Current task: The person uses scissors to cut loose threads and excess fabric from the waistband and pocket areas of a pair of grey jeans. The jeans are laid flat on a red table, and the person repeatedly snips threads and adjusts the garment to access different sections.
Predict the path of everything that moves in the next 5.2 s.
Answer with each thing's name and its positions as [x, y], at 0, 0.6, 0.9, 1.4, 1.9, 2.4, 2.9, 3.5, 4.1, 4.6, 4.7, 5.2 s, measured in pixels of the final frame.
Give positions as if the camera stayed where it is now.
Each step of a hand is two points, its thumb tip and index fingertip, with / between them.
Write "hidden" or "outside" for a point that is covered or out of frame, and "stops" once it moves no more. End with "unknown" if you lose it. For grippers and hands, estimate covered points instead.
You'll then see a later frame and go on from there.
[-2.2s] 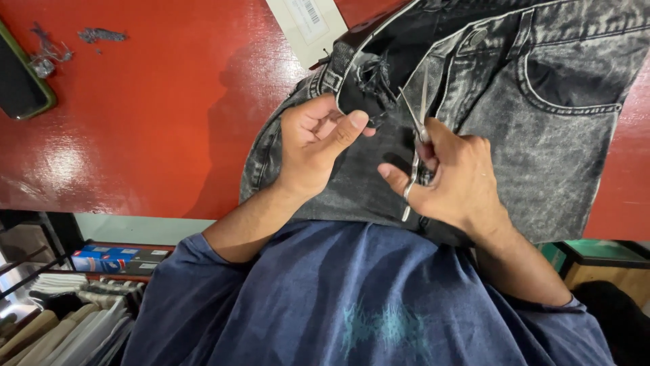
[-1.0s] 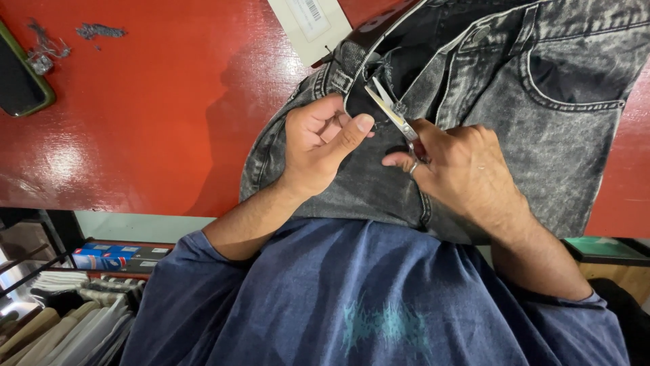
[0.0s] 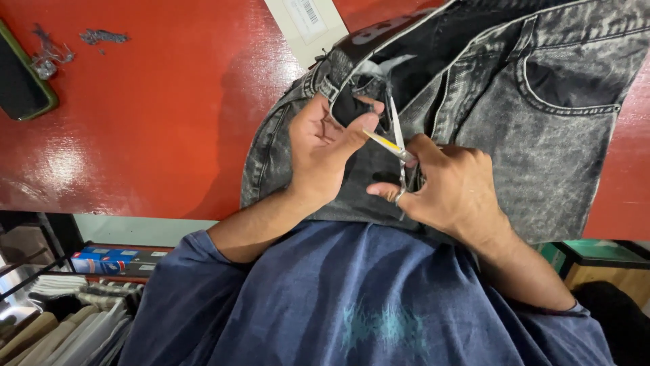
silver scissors: [403, 155] [396, 155] [394, 150] [387, 152] [388, 151] [385, 148] [387, 142] [438, 108] [439, 113] [484, 95] [480, 92] [472, 91]
left hand: [374, 117]/[364, 112] [374, 129]/[345, 135] [376, 130]/[362, 118] [373, 133]/[354, 125] [373, 132]/[354, 132] [372, 132]/[348, 136] [368, 125]/[353, 117] [351, 88]/[335, 68] [403, 74]/[409, 74] [403, 103]/[413, 92] [391, 98]/[398, 98] [43, 43]/[51, 69]
right hand: [369, 189]/[418, 161] [364, 187]/[412, 171] [363, 186]/[412, 170] [360, 185]/[419, 166] [356, 192]/[415, 170] [359, 195]/[408, 186] [377, 181]/[417, 171] [428, 133]/[470, 127] [418, 145]/[475, 123] [442, 114]/[503, 103] [443, 118]/[500, 103] [433, 122]/[489, 103]

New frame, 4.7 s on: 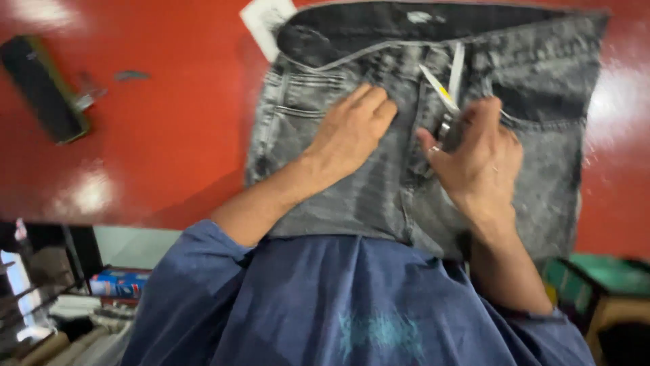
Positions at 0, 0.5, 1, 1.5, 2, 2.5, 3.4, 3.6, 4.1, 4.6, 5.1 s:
silver scissors: [452, 109] [446, 109] [445, 110] [436, 109] [437, 107] [436, 107] [413, 152] [385, 149] [387, 138] [401, 130] [399, 130]
left hand: [374, 116]/[379, 115] [86, 75]/[90, 95] [258, 47]/[255, 17] [301, 38]/[298, 36] [305, 14]/[288, 45] [305, 19]/[292, 49] [363, 102]/[317, 106] [375, 116]/[348, 128] [378, 128]/[366, 146] [374, 116]/[361, 135] [339, 83]/[327, 96]
right hand: [422, 133]/[470, 118] [415, 137]/[462, 119] [414, 135]/[459, 114] [414, 131]/[448, 111] [415, 132]/[446, 111] [414, 131]/[446, 110] [388, 153]/[420, 162] [363, 158]/[398, 156] [356, 147]/[396, 147] [372, 143]/[407, 150] [368, 142]/[407, 144]

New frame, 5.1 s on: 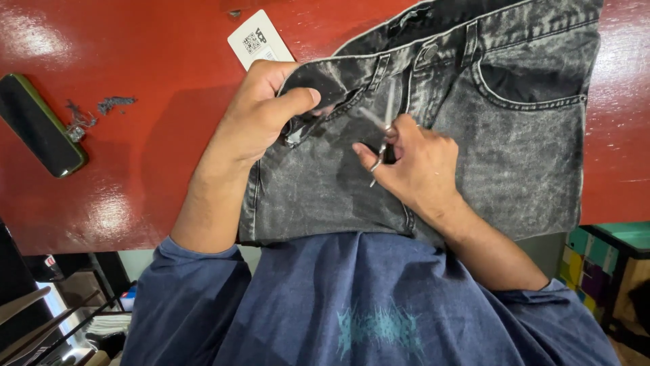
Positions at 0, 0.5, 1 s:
silver scissors: [388, 130] [366, 130] [369, 124]
left hand: [317, 94]/[307, 108] [318, 93]/[321, 110] [316, 90]/[323, 102]
right hand: [359, 145]/[398, 143] [345, 148]/[384, 141] [348, 143]/[389, 136]

